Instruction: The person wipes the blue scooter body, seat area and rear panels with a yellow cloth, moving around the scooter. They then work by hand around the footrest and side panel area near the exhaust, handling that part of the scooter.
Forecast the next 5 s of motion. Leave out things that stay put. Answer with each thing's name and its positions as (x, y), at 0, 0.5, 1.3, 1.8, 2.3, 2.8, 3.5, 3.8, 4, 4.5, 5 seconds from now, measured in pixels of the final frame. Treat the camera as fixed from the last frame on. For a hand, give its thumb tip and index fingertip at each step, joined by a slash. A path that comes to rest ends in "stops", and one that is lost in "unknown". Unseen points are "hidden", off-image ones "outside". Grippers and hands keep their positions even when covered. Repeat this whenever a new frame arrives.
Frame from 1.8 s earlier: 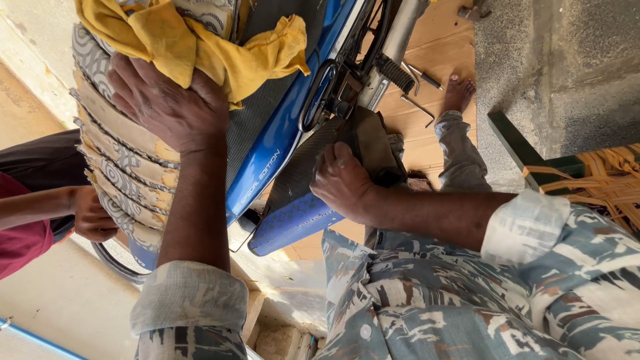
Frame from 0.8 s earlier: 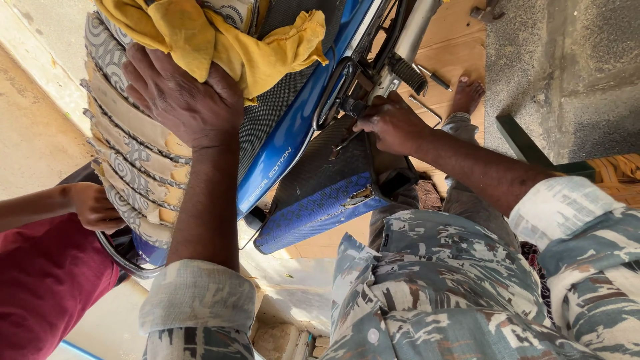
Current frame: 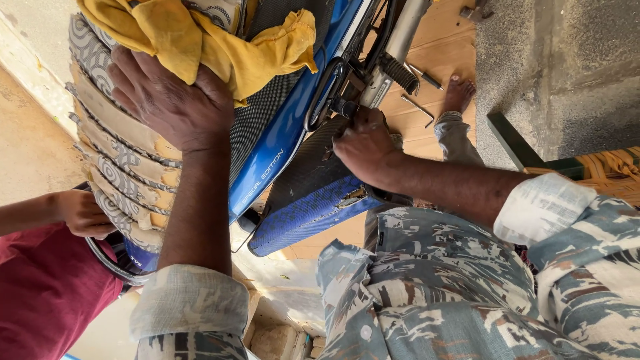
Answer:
small metal wrench: (336, 139) (284, 204) (356, 115) (353, 116) hidden hidden hidden hidden hidden hidden hidden
left hand: (198, 61)/(149, 40) (197, 59)/(146, 38) (202, 59)/(150, 38) (201, 61)/(153, 44) (199, 58)/(147, 37) (194, 58)/(141, 36) (196, 57)/(145, 36) (197, 57)/(142, 35) (197, 60)/(142, 34) (194, 62)/(135, 36) (193, 61)/(130, 34)
right hand: (352, 153)/(352, 147) (326, 204)/(307, 188) (386, 103)/(365, 102) (378, 106)/(359, 105) (367, 141)/(361, 125) (367, 132)/(358, 119) (384, 92)/(365, 95) (378, 93)/(361, 95) (369, 95)/(358, 97) (379, 104)/(359, 99) (373, 124)/(363, 114)

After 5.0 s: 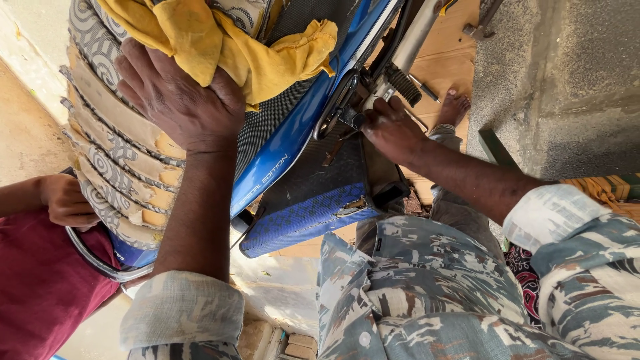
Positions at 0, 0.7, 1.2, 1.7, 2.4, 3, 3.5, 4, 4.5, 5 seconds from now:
small metal wrench: hidden hidden hidden (364, 120) (383, 135) (421, 133) (425, 120) outside outside outside
yellow cloth: (215, 48) (208, 46) (195, 46) (196, 52) (190, 57) (190, 60) (185, 59) (191, 52) (196, 70) (198, 79)
left hand: (212, 60)/(149, 26) (207, 59)/(158, 33) (197, 66)/(131, 30) (194, 62)/(143, 40) (194, 67)/(146, 48) (185, 73)/(136, 49) (177, 73)/(135, 56) (193, 71)/(149, 23) (204, 85)/(154, 43) (211, 82)/(174, 53)
right hand: (375, 134)/(366, 123) (364, 142)/(357, 131) (363, 140)/(357, 131) (391, 130)/(380, 112) (395, 147)/(397, 144) (432, 139)/(427, 147) (439, 122)/(435, 128) (495, 3)/(488, 8) outside outside

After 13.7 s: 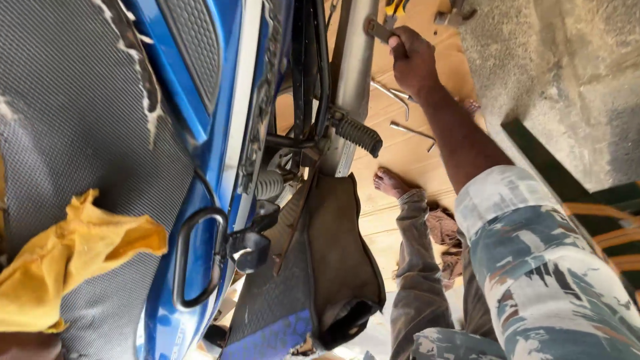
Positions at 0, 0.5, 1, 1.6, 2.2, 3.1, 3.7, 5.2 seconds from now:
small metal wrench: (381, 32) (411, 43) (384, 43) (382, 51) (378, 47) (383, 46) (385, 46) (389, 57)
yellow cloth: hidden hidden hidden (102, 281) (97, 290) (111, 280) (106, 283) (68, 301)
right hand: (388, 40)/(389, 46) (410, 49)/(411, 57) (383, 61)/(388, 36) (381, 68)/(389, 41) (379, 65)/(384, 36) (390, 65)/(388, 33) (379, 59)/(388, 46) (357, 73)/(387, 78)

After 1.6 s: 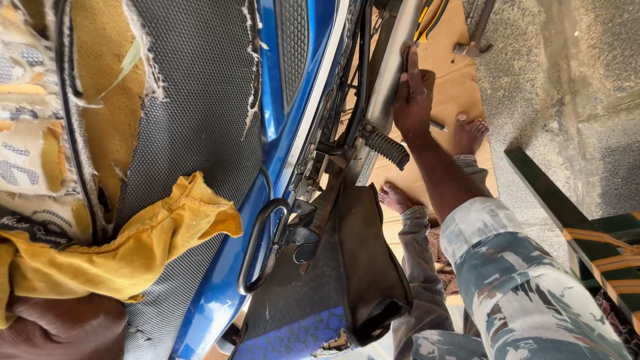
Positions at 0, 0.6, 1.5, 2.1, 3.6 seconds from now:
yellow cloth: (120, 250) (116, 258) (126, 252) (124, 253) (97, 260)
left hand: (67, 273)/(35, 290) (27, 293)/(35, 284) (33, 301)/(44, 278) (20, 291)/(45, 276) (86, 249)/(27, 291)
right hand: (403, 74)/(414, 48) (401, 71)/(410, 43) (410, 73)/(414, 41) (400, 66)/(410, 55) (377, 77)/(406, 85)

